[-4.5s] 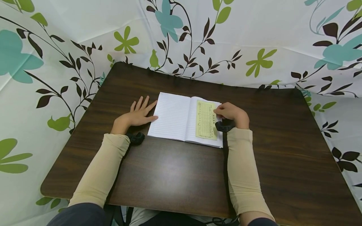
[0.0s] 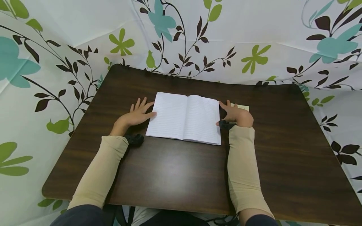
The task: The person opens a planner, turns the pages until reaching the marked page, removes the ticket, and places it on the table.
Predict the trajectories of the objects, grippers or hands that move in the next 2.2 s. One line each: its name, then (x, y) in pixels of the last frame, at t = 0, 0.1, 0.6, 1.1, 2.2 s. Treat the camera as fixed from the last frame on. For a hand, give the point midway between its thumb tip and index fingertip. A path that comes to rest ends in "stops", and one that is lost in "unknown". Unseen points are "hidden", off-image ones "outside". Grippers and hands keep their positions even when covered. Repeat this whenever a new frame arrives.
planner with white lined pages: (184, 118) (184, 118) (184, 118) (185, 117) (202, 123)
left hand: (152, 106) (151, 105) (152, 104) (154, 98) (210, 95)

